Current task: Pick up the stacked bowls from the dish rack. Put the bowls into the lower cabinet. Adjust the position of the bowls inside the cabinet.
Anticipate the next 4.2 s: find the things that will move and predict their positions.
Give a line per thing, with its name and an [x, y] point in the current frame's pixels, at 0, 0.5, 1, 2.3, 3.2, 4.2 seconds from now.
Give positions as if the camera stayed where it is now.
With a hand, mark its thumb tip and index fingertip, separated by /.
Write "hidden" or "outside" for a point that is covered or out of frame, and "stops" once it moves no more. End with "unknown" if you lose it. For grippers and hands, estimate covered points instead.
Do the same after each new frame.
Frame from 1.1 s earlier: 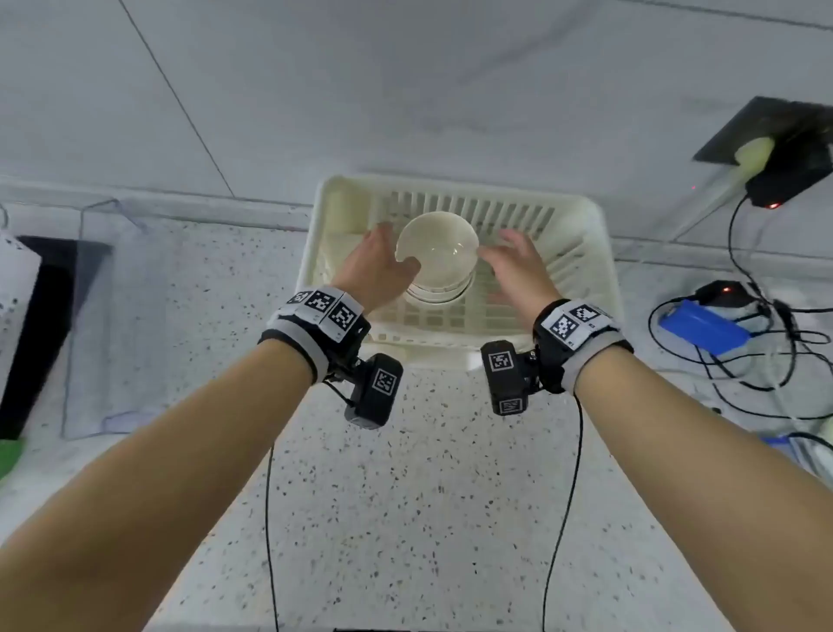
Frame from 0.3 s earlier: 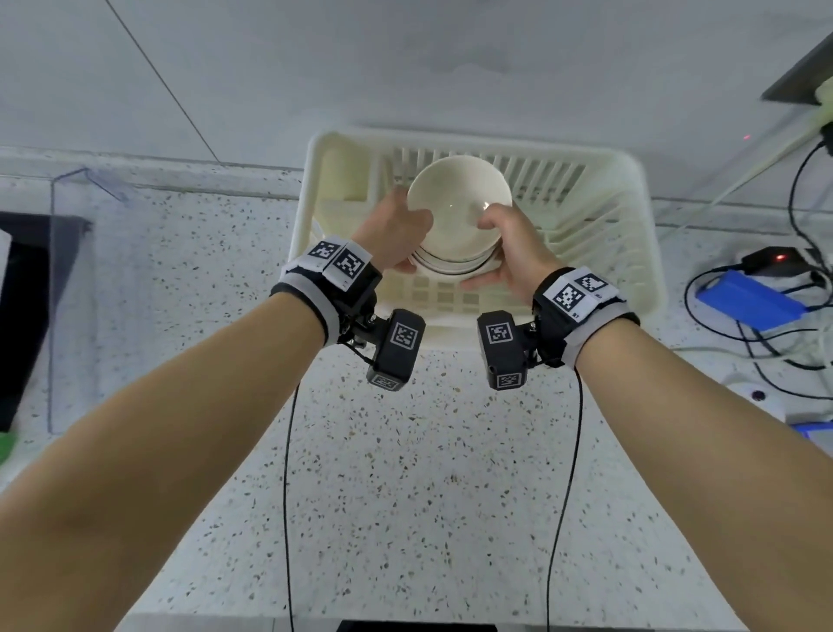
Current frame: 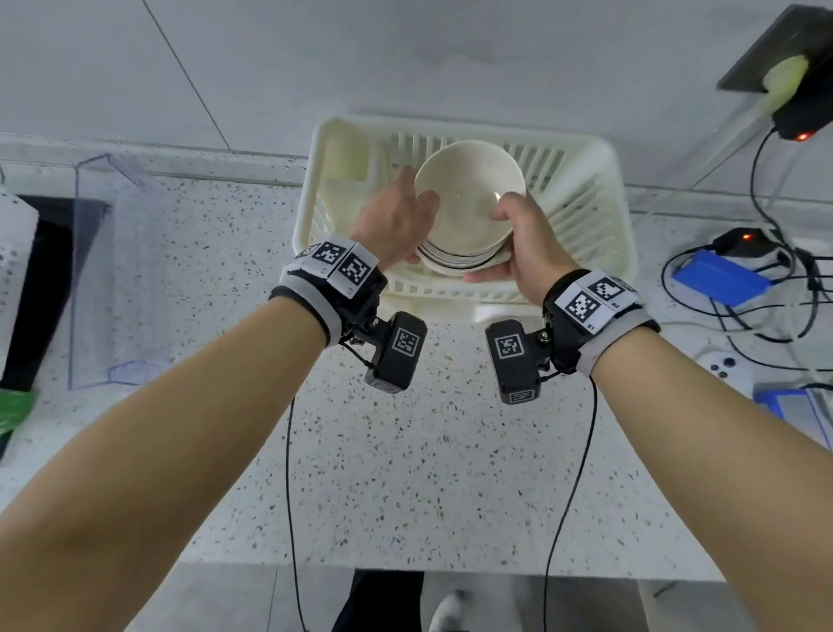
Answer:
stack of white bowls: [469, 207] [526, 451] outside [458, 476] [457, 463] [457, 464]
left hand: [426, 199]/[421, 187] [466, 459]/[446, 407] outside [441, 479]/[439, 476] [430, 467]/[436, 452] [453, 476]/[443, 437]
right hand: [489, 213]/[480, 198] [563, 469]/[531, 412] outside [468, 473]/[463, 471] [473, 461]/[473, 434] [448, 477]/[481, 438]

